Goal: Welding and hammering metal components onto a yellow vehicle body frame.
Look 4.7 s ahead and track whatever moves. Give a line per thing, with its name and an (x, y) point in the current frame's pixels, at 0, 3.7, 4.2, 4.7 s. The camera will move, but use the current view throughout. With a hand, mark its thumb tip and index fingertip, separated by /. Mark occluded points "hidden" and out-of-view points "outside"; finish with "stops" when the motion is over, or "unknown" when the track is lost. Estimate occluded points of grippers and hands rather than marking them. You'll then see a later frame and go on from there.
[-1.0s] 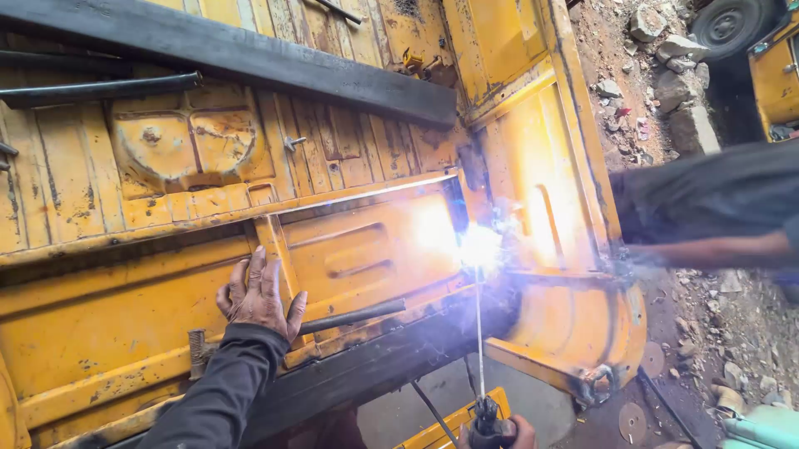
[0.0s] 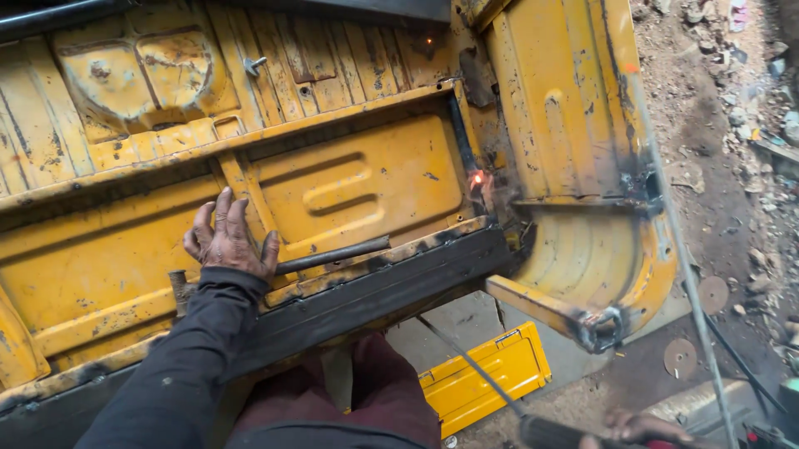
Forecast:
metal hammer: (293, 264) (452, 212) (503, 211) (496, 242)
welding electrode holder with rod: (559, 434) hidden hidden (108, 347)
right hand: (602, 427)/(650, 410) (430, 277)/(433, 280) (453, 266)/(470, 269) (447, 262)/(462, 269)

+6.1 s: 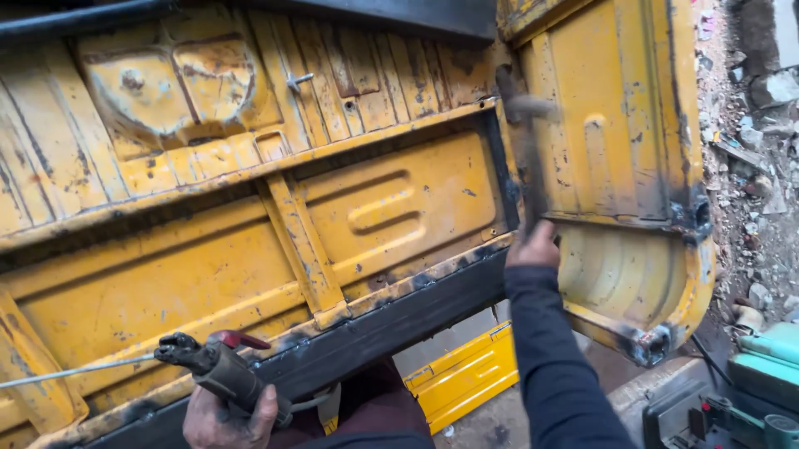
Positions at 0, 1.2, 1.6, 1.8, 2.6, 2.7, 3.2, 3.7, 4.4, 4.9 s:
metal hammer: (531, 168) (540, 188) (553, 194) (521, 180) (589, 243) (523, 229) (607, 285) (671, 368) (517, 305) (411, 317)
welding electrode holder with rod: (230, 374) (233, 387) (238, 388) (239, 393) (254, 390) (253, 392) (253, 387) (256, 377) (271, 366) (414, 380)
left hand: (273, 388)/(232, 347) (278, 402)/(249, 385) (281, 400)/(254, 381) (281, 402)/(255, 384) (295, 401)/(264, 374) (295, 402)/(263, 372) (297, 398)/(261, 364) (300, 395)/(271, 367) (311, 392)/(285, 363) (385, 443)/(390, 404)
right hand: (529, 222)/(543, 224) (519, 252)/(534, 254) (521, 234)/(536, 237) (522, 234)/(536, 239) (533, 269)/(550, 273) (527, 270)/(542, 274) (545, 324)/(568, 323) (564, 343)/(575, 340) (500, 329)/(501, 338) (396, 399)/(417, 351)

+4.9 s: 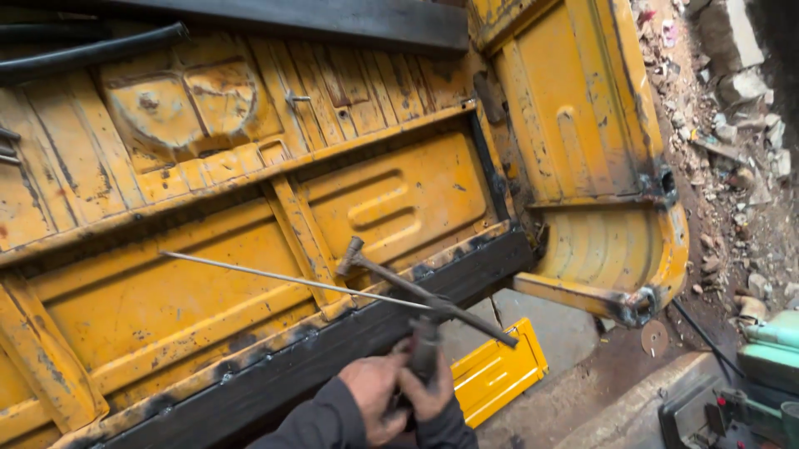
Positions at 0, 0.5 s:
welding electrode holder with rod: (423, 353) (669, 378)
left hand: (401, 408)/(403, 374) (336, 216)/(313, 181)
right hand: (409, 375)/(424, 331) (608, 398)/(663, 379)

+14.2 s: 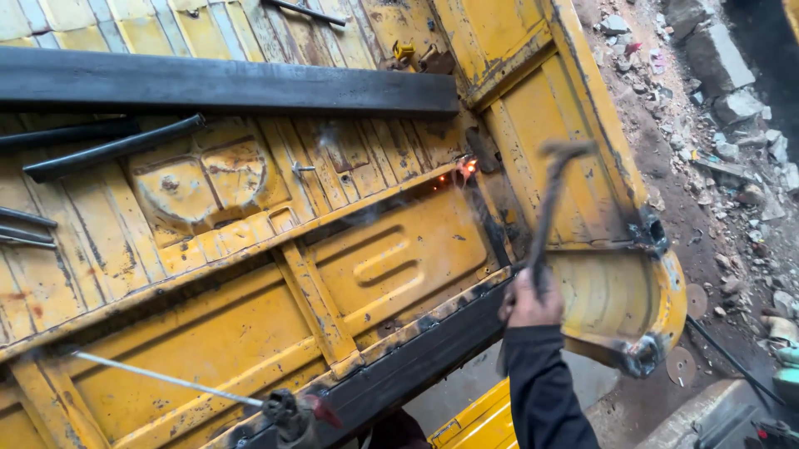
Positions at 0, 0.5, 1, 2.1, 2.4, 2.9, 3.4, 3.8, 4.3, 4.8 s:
metal hammer: (544, 224) (497, 226) (551, 216) (490, 237) (443, 283) (432, 291) stops
welding electrode holder with rod: hidden hidden hidden (326, 429) (371, 398) (540, 409) (541, 353) (497, 330) (494, 339) (495, 340)
right hand: (520, 272)/(518, 270) (498, 267)/(508, 263) (512, 251)/(519, 250) (495, 275)/(508, 277) (459, 330)/(477, 295) (530, 379)/(517, 360) (523, 350)/(572, 337) (484, 327)/(519, 313) (490, 332)/(518, 327) (485, 336)/(519, 328)

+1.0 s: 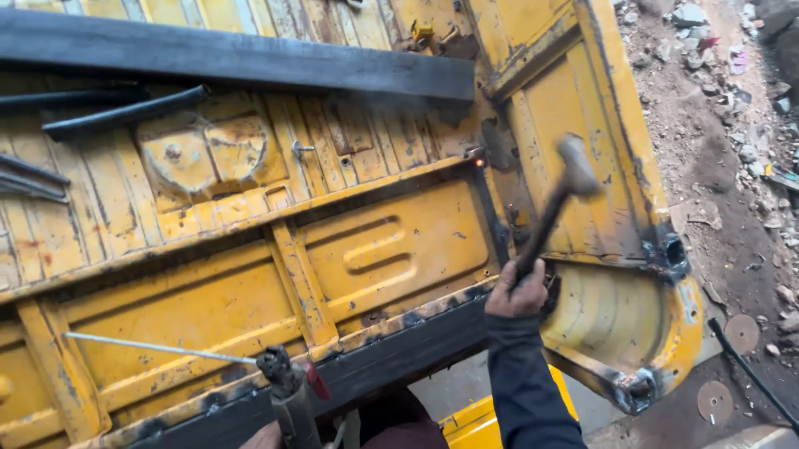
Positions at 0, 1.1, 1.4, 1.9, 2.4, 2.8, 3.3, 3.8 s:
metal hammer: (546, 224) (485, 239) (413, 280) (401, 286) stops
welding electrode holder with rod: hidden (275, 403) (321, 382) (492, 424) (500, 367) (461, 336) (465, 344) (467, 346)
right hand: (499, 256)/(509, 256) (486, 278)/(501, 282) (424, 329)/(449, 297) (486, 392)/(480, 370) (483, 361)/(534, 356) (449, 330)/(485, 322) (462, 336)/(490, 336) (459, 339)/(493, 337)

